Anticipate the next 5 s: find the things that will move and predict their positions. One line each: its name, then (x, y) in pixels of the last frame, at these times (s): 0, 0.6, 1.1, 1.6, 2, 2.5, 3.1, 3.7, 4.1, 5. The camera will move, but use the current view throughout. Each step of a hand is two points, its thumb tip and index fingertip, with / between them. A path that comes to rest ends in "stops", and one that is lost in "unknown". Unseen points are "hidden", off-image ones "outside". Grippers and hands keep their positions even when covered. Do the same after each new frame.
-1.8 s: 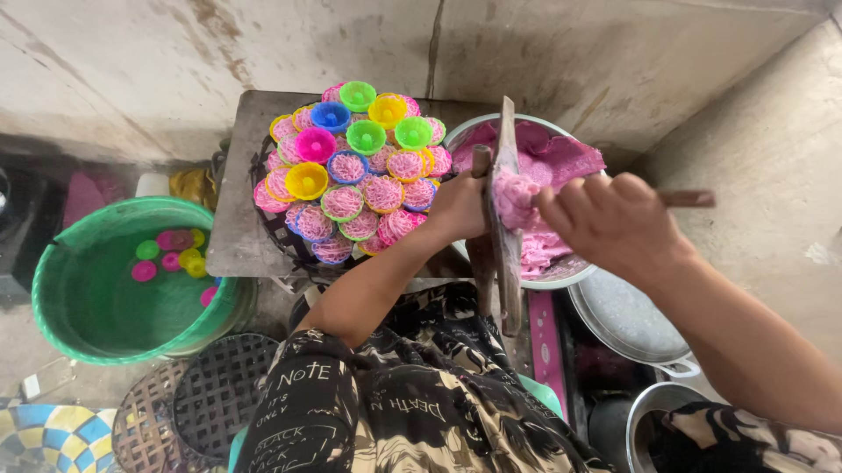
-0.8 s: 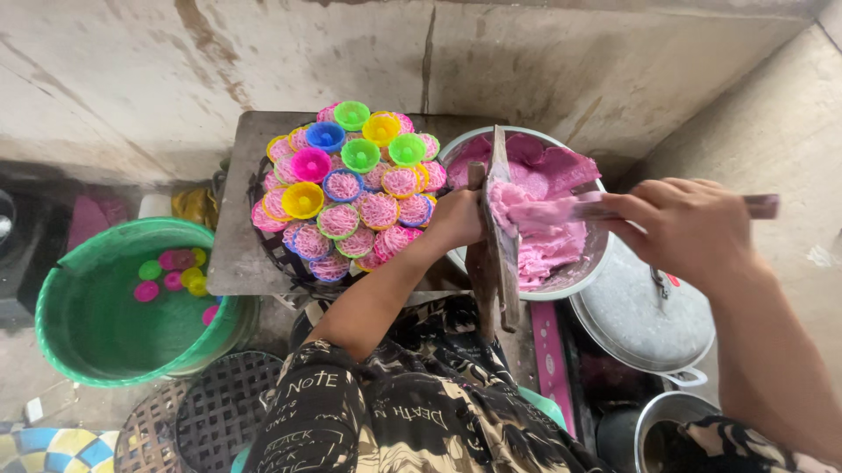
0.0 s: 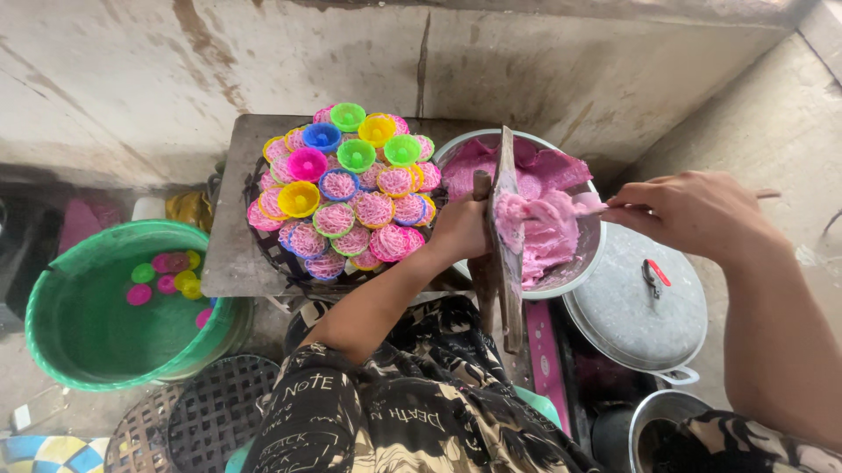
wooden dough press with metal barrel: (507, 223) (474, 197) (488, 198) (487, 203) (479, 203) (398, 188) (391, 207) (411, 134) (446, 192) (423, 176)
wooden press plunger with white piston: (483, 263) (493, 264) (508, 253) (500, 261) (484, 268) (496, 266) (493, 173) (462, 106) (571, 125) (464, 138)
flat wooden dough spatula: (631, 204) (641, 199) (585, 230) (569, 234) (547, 265) (530, 264) (508, 264) stops
left hand: (497, 224)/(491, 215) (477, 204)/(474, 194) (486, 204)/(482, 192) (481, 207)/(476, 201) (475, 215)/(469, 205) (444, 220)/(441, 197) (403, 236)/(403, 201) (414, 166)/(410, 143) (380, 75)/(386, 49) (284, 73)/(322, 50)
right hand: (610, 222)/(621, 209) (646, 211)/(660, 200) (595, 246)/(607, 236) (570, 248)/(585, 236) (561, 276)/(571, 263) (569, 264)/(493, 265) (472, 241)/(509, 135) (479, 197)/(470, 111) (612, 202)/(520, 259) (559, 186)/(521, 181)

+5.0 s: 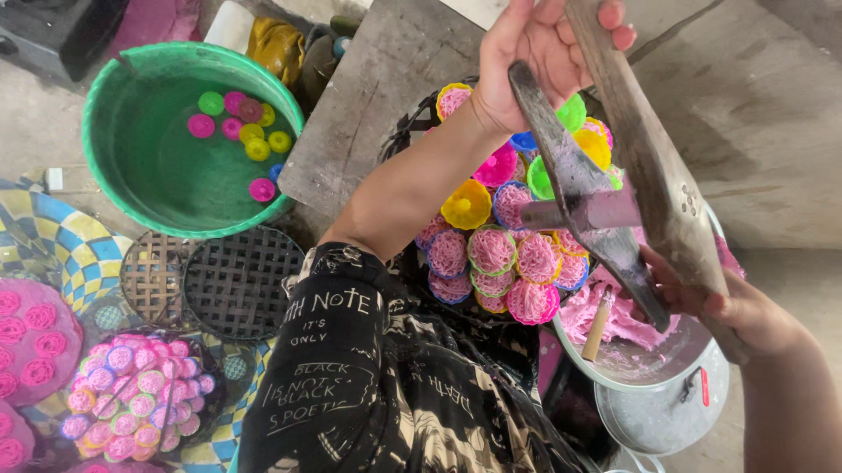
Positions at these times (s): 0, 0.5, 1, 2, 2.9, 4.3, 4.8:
wooden dough press with metal barrel: (583, 204) (584, 200) (560, 169) (524, 171) (557, 121) (539, 112) (543, 76)
wooden press plunger with white piston: (664, 197) (659, 197) (645, 157) (573, 153) (613, 99) (576, 101) (570, 70)
right hand: (720, 304)/(661, 242) (706, 307)/(652, 256) (709, 242)/(601, 234) (643, 222)/(615, 228) (673, 180)/(625, 209) (616, 178)/(594, 185) (588, 152)/(564, 166)

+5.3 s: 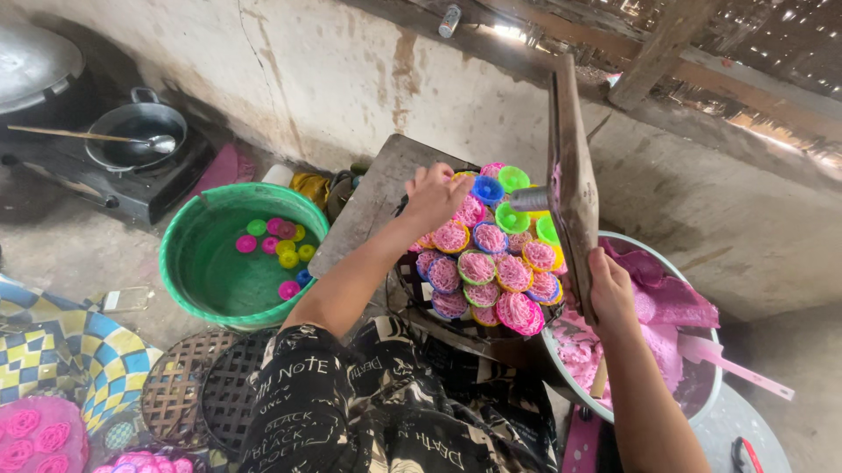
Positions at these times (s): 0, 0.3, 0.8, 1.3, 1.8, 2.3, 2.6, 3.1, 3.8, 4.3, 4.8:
wooden dough press with metal barrel: (554, 194) (536, 232) (541, 364) (496, 352) (421, 331) (451, 349) (459, 367) (465, 379) (477, 375) (486, 379) (488, 357)
wooden press plunger with white piston: (576, 191) (557, 233) (592, 383) (719, 417) (545, 363) (505, 364) (510, 386) (514, 393) (522, 389) (527, 395) (519, 382)
flat wooden dough spatula: (600, 378) (600, 378) (600, 378) (600, 378) (587, 372) (640, 423) (624, 413) (626, 411) (607, 418) (600, 415) (646, 419)
left hand: (476, 191)/(470, 180) (529, 247)/(521, 225) (519, 370)/(521, 357) (498, 360)/(516, 331) (466, 372)/(468, 335) (454, 309)/(477, 332) (450, 309)/(493, 349) (466, 323)/(499, 369) (481, 335)/(502, 370) (503, 386)/(514, 366) (500, 375)/(510, 345)
right hand: (599, 250)/(575, 265) (576, 297)/(555, 313) (554, 384)/(576, 355) outside/(823, 472) (567, 365)/(596, 361) (652, 434)/(649, 431) (630, 419)/(623, 416) (630, 419)/(620, 415) (612, 425)/(607, 426) (605, 424)/(595, 414) (663, 442)/(654, 436)

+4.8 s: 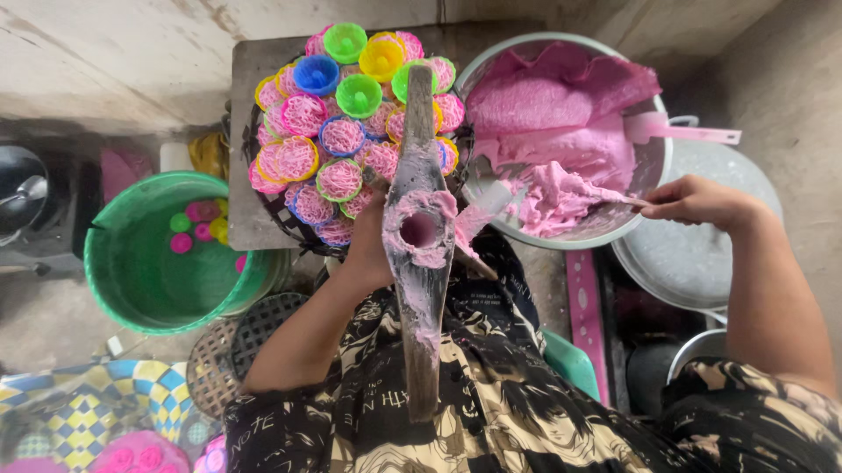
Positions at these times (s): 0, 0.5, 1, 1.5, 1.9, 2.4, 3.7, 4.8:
wooden dough press with metal barrel: (420, 231) (526, 159) (542, 183) (534, 159) (542, 169) (530, 164) (525, 146) (490, 146)
wooden press plunger with white piston: (460, 239) (498, 178) (507, 220) (507, 207) (512, 216) (507, 211) (537, 205) (500, 214)
flat wooden dough spatula: (625, 200) (628, 177) (682, 197) (710, 174) (670, 183) (750, 176) (611, 200) (617, 206)
left hand: (439, 241)/(437, 208) (517, 170)/(512, 147) (526, 185)/(524, 168) (522, 169)/(516, 154) (532, 175)/(524, 158) (523, 170)/(519, 154) (517, 150)/(511, 141) (489, 161)/(488, 140)
right hand: (645, 214)/(637, 212) (642, 194)/(639, 175) (639, 186)/(623, 173) (720, 186)/(735, 164) (623, 193)/(613, 169) (714, 173)/(730, 158) (610, 208)/(628, 200) (628, 219)/(638, 202)

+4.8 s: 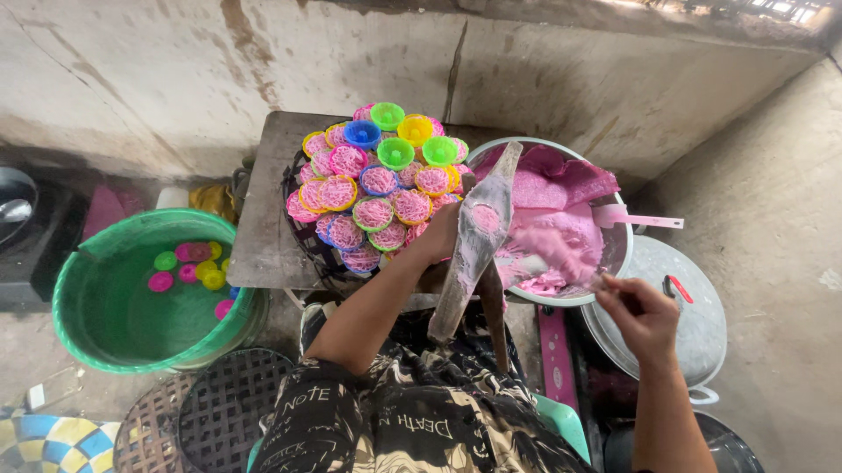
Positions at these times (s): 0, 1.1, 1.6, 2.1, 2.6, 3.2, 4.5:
wooden dough press with metal barrel: (484, 223) (368, 210) (435, 268) (442, 224) (361, 215) (354, 269) (419, 178)
wooden press plunger with white piston: (489, 282) (420, 322) (491, 234) (488, 207) (479, 291) (478, 217) (477, 96)
flat wooden dough spatula: (592, 279) (532, 347) (554, 318) (585, 298) (569, 289) stops
left hand: (483, 235)/(482, 219) (369, 251)/(381, 242) (469, 239)/(465, 225) (468, 211)/(459, 198) (415, 254)/(416, 227) (366, 297)/(368, 246) (318, 17)/outside
right hand: (601, 292)/(607, 278) (545, 357)/(551, 335) (564, 338)/(567, 325) (594, 319)/(604, 309) (536, 281)/(479, 283) (471, 283)/(493, 198) (567, 178)/(465, 215)

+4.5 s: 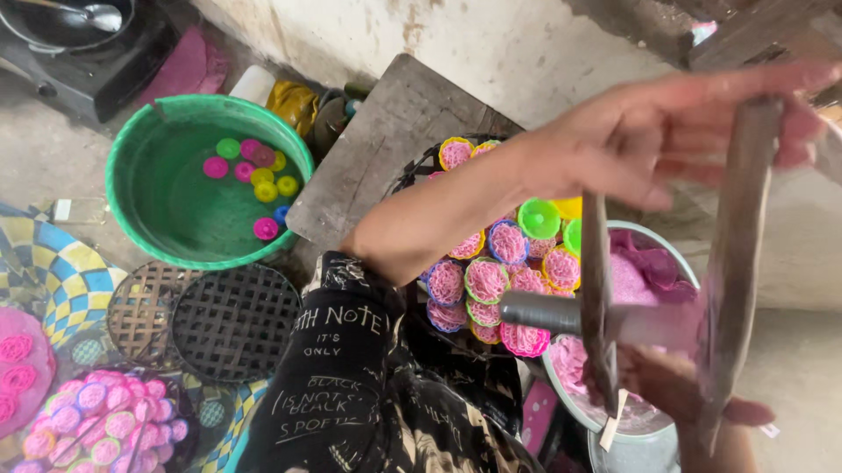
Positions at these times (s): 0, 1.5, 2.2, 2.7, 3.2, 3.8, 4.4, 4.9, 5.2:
wooden dough press with metal barrel: (596, 313) (556, 190) (553, 168) (565, 169) (556, 169) (589, 211) (562, 202) (573, 209) (583, 203)
wooden press plunger with white piston: (730, 289) (630, 180) (607, 146) (606, 154) (589, 159) (626, 200) (591, 190) (607, 202) (618, 195)
right hand: (747, 397)/(589, 329) (679, 278)/(600, 238) (657, 200)/(596, 207) (644, 209)/(623, 231) (625, 212)/(609, 236) (673, 257)/(632, 284) (626, 243)/(606, 259) (641, 260)/(619, 272) (640, 256)/(615, 264)

